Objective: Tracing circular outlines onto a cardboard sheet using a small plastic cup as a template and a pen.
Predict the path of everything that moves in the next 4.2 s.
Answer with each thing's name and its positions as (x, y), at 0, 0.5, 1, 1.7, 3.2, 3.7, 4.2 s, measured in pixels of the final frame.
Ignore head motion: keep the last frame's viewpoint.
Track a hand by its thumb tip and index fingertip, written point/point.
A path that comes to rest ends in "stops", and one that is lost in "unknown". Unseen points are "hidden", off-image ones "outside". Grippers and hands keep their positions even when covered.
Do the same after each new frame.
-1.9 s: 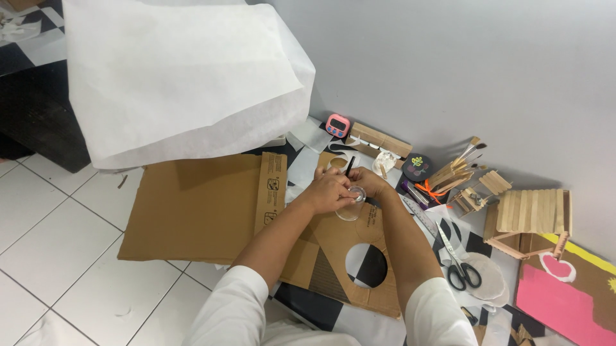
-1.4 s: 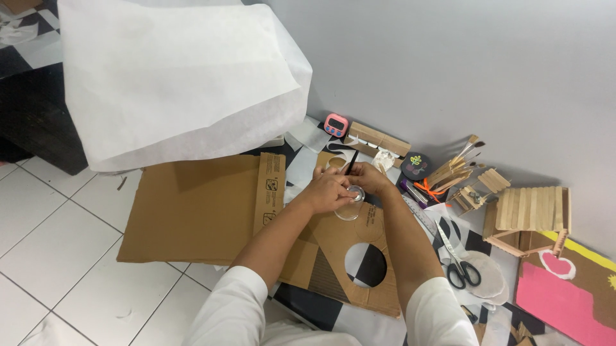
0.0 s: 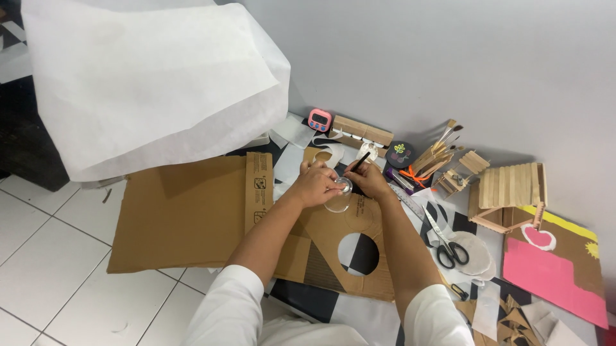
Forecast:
small clear plastic cup: (339, 194) (339, 194) (313, 172) (322, 191) (333, 223) stops
black pen: (359, 163) (366, 166) (391, 215) (384, 223) (383, 226) (389, 230) (373, 233)
left hand: (341, 193)/(342, 189) (341, 192)/(342, 188) (315, 169)/(308, 157) (331, 199)/(314, 173) (332, 241)/(324, 197) stops
right hand: (345, 174)/(343, 170) (354, 177)/(354, 174) (387, 209)/(384, 206) (375, 220)/(377, 219) (376, 221)/(378, 219) (384, 221)/(384, 215) (361, 228)/(364, 226)

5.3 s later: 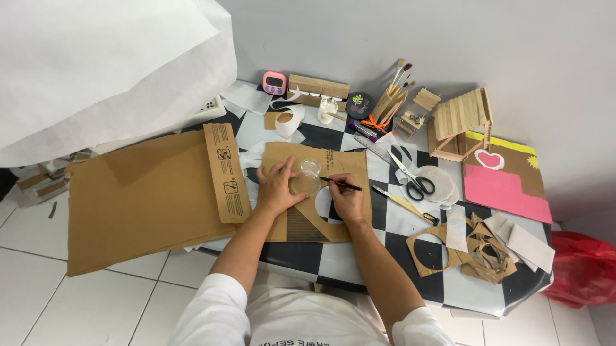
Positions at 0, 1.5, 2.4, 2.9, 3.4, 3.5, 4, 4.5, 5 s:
black pen: (342, 184) (336, 197) (336, 195) (331, 197) (322, 200) (320, 201) (314, 200) (311, 202) (306, 200)
left hand: (307, 196)/(292, 155) (308, 195)/(293, 156) (307, 195)/(296, 160) (302, 195)/(299, 173) (302, 194)/(299, 173) (301, 194)/(298, 173) (293, 190)/(300, 173) (292, 186)/(301, 172) (288, 184)/(301, 172)
right hand: (330, 181)/(333, 179) (324, 197)/(325, 195) (324, 195)/(326, 194) (320, 197)/(320, 196) (313, 199)/(312, 199) (309, 200)/(309, 198) (306, 199)/(304, 197) (304, 200)/(303, 200) (298, 198)/(297, 198)

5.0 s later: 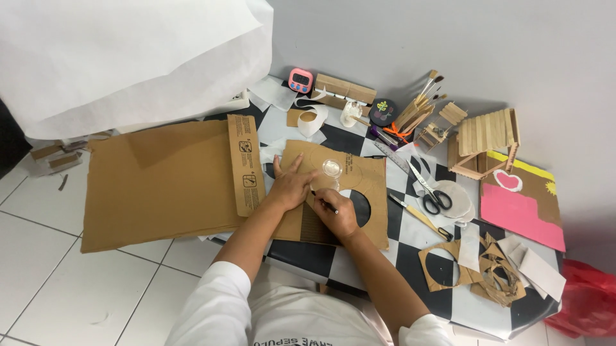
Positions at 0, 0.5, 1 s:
black pen: (324, 202) (325, 204) (388, 194)
left hand: (307, 184)/(320, 173) (308, 181)/(318, 169) (323, 188)/(315, 152)
right hand: (316, 199)/(316, 199) (316, 199)/(314, 200) (380, 181)/(379, 178)

